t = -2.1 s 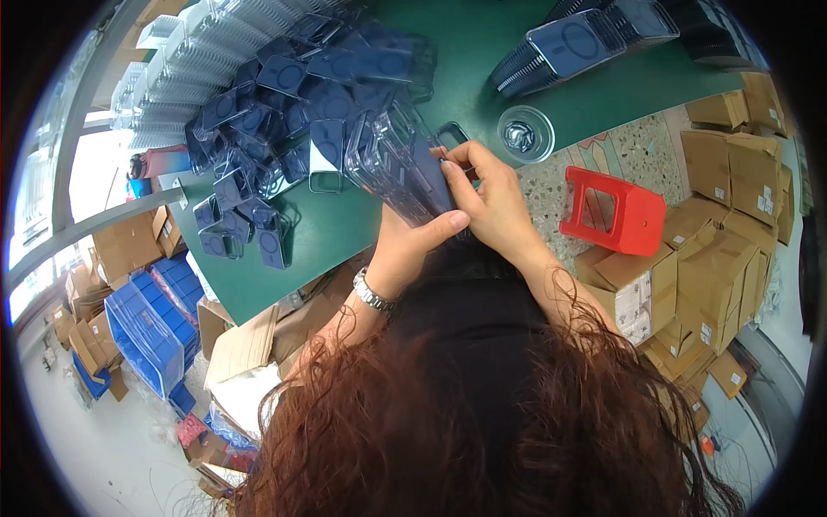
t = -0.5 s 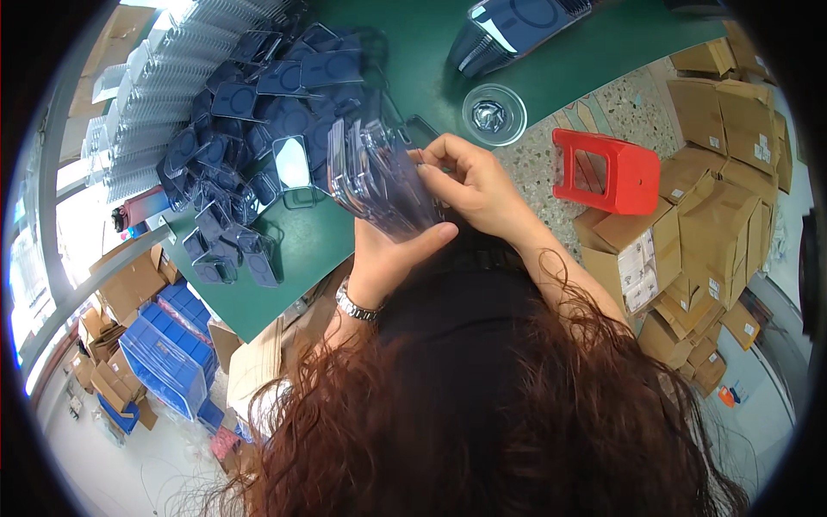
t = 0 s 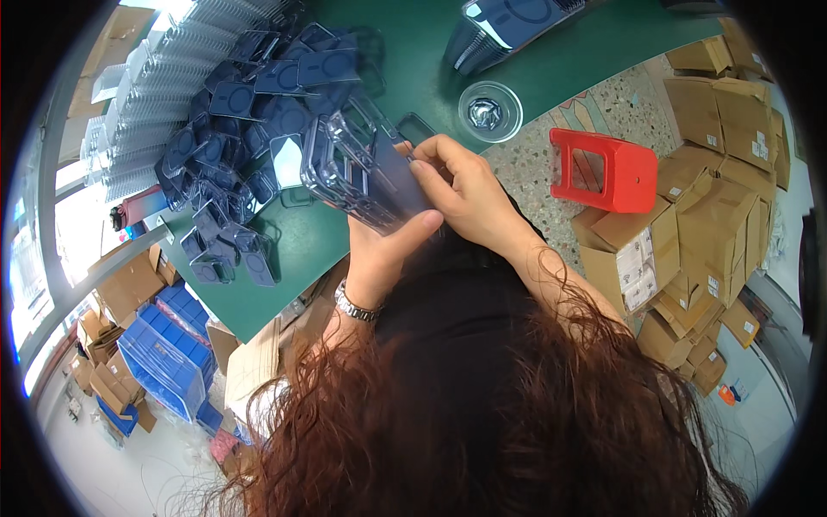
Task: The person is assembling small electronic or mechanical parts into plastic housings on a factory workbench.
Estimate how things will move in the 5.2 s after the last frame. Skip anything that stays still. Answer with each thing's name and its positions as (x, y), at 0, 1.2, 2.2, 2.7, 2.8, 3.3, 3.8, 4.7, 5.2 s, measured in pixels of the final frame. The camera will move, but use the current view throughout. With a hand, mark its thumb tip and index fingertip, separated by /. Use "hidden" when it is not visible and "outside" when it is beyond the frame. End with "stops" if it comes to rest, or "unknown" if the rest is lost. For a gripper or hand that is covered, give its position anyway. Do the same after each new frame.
bunch of clear blue phone cases: (367, 171) (385, 183) (395, 148) (398, 154) (399, 154) (399, 154) (343, 159) (367, 171) (375, 174)
small button part: hidden hidden hidden hidden hidden hidden (470, 100) (406, 161) hidden
left hand: (438, 216)/(400, 150) (453, 228)/(414, 161) (394, 183)/(367, 137) (393, 187)/(374, 143) (393, 187)/(373, 143) (399, 188)/(374, 144) (386, 172)/(357, 140) (425, 202)/(389, 134) (436, 208)/(405, 145)
right hand: (418, 167)/(420, 166) (417, 168)/(422, 171) (482, 118)/(474, 112) (477, 121)/(469, 115) (478, 122)/(469, 116) (474, 119)/(470, 114) (471, 105)/(469, 103) (417, 169)/(419, 161) (412, 170)/(411, 167)

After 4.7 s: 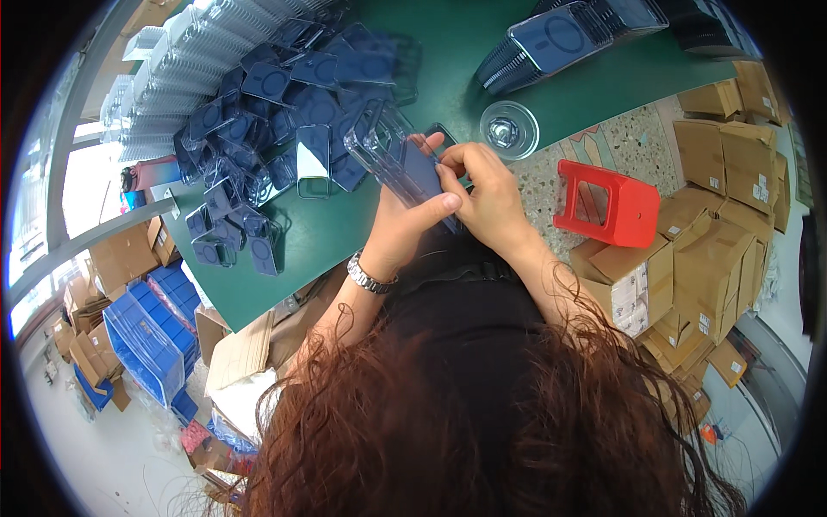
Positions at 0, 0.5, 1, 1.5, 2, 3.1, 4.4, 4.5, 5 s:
bunch of clear blue phone cases: (402, 164) (408, 168) (400, 157) (424, 153) (424, 157) (409, 154) (385, 157) (390, 160) (412, 164)
small button part: hidden hidden hidden hidden (499, 129) (451, 131) (416, 153) (414, 153) hidden
left hand: (456, 197)/(423, 135) (465, 205)/(437, 148) (439, 189)/(402, 142) (426, 183)/(405, 135) (423, 188)/(405, 140) (452, 182)/(434, 126) (461, 192)/(415, 126) (467, 201)/(420, 127) (481, 205)/(430, 140)
right hand: (446, 170)/(449, 164) (440, 172)/(439, 169) (449, 160)/(445, 153) (507, 138)/(502, 133) (506, 133)/(502, 128) (457, 134)/(455, 135) (425, 163)/(429, 155) (426, 162)/(431, 157) (434, 164)/(436, 164)

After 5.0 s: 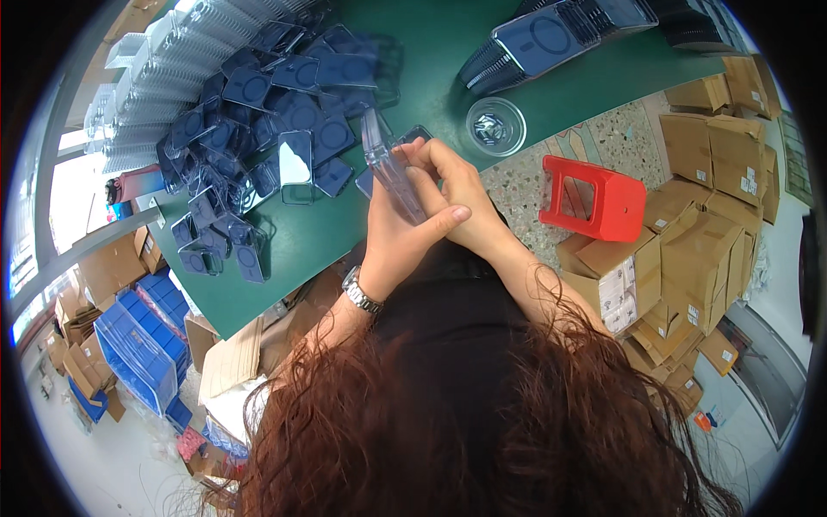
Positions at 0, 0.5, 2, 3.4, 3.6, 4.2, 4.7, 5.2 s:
clear plastic bowl: (495, 127) (495, 127) (556, 106) (552, 98) stops
bunch of clear blue phone cases: (394, 174) (373, 148) (408, 146) stops
bunch of clear blue phone cases: hidden hidden hidden hidden hidden (341, 68) (311, 93) (332, 81)
left hand: (465, 214)/(412, 148) (407, 178)/(352, 141) (320, 186)/(275, 171) (337, 164)/(332, 114) (334, 160)/(335, 110) (342, 109)/(362, 63) (295, 116)/(313, 78) (314, 108)/(325, 64)
right hand: (416, 173)/(419, 173) (502, 149)/(505, 140) (551, 132)/(554, 125) (480, 114)/(485, 116) (477, 117)/(481, 116) (469, 118)/(469, 115) (466, 130)/(468, 127) (466, 121)/(467, 117)

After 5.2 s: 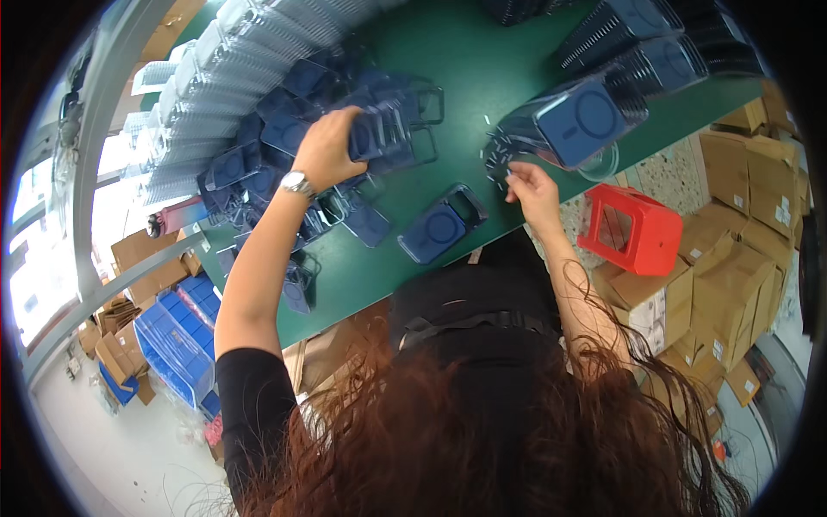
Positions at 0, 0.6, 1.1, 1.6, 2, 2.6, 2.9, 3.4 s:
bunch of clear blue phone cases: (372, 134) (392, 261) (422, 281) (400, 296) (403, 291) (404, 254) (418, 246) (399, 221)
left hand: (356, 161)/(364, 118) (414, 296)/(407, 237) (467, 328)/(444, 261) (437, 336)/(421, 261) (439, 327)/(427, 267) (432, 274)/(424, 236) (453, 266)/(430, 222) (424, 249)/(373, 211)
right hand: (508, 177)/(509, 172) (452, 259)/(458, 256) (463, 276)/(472, 273) (458, 287)/(464, 280) (452, 281)/(456, 278) (450, 254)/(452, 253) (457, 245)/(456, 247) (482, 210)/(474, 196)

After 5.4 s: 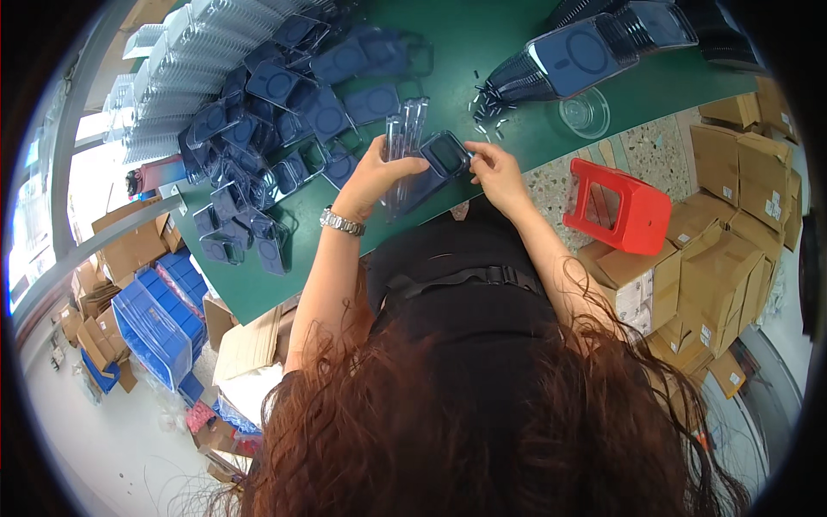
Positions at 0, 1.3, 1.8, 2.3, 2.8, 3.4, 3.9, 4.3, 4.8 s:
bunch of clear blue phone cases: (404, 153) (351, 206) (381, 195) (395, 206) (388, 178) (429, 175) (405, 177) (399, 184) (396, 185)
small button part: (468, 153) (474, 159) (433, 196) hidden hidden hidden hidden hidden hidden
small button part: hidden hidden hidden hidden hidden hidden hidden (469, 151) (432, 185)
left hand: (420, 161)/(408, 143) (369, 211)/(370, 192) (432, 241)/(407, 161) (456, 255)/(424, 176) (432, 215)/(401, 163) (417, 205)/(408, 158) (410, 205)/(378, 158) (427, 206)/(413, 148) (445, 229)/(412, 147)
right hand: (473, 158)/(466, 142) (478, 164)/(472, 150) (442, 201)/(449, 199) (436, 195)/(445, 198) (439, 186)/(438, 177) (501, 141)/(508, 132) (501, 136)/(503, 132) (477, 152)/(477, 151) (442, 189)/(448, 183)

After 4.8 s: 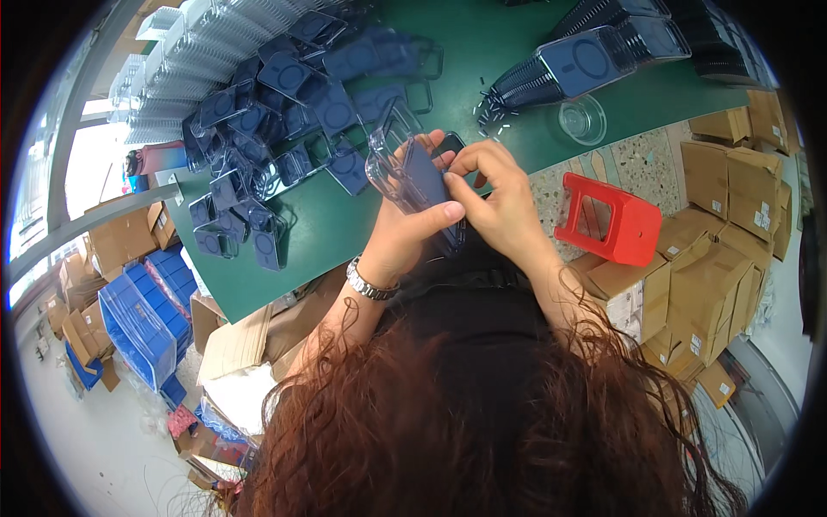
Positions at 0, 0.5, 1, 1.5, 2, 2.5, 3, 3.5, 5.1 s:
bunch of clear blue phone cases: (412, 168) (421, 180) (433, 171) (424, 177) (420, 152) (435, 169) (438, 166) (407, 163) (349, 221)
left hand: (461, 208)/(427, 135) (483, 228)/(445, 146) (486, 212)/(452, 149) (471, 197)/(438, 146) (454, 194)/(418, 141) (432, 199)/(419, 146) (435, 196)/(420, 143) (449, 189)/(406, 132) (303, 188)/(346, 187)
right hand: (455, 176)/(461, 171) (451, 185)/(452, 182) (454, 181)/(451, 177) (445, 179)/(444, 177) (459, 166)/(456, 159) (496, 145)/(500, 136) (499, 150)/(502, 149) (488, 158)/(484, 159) (472, 146)/(467, 143)

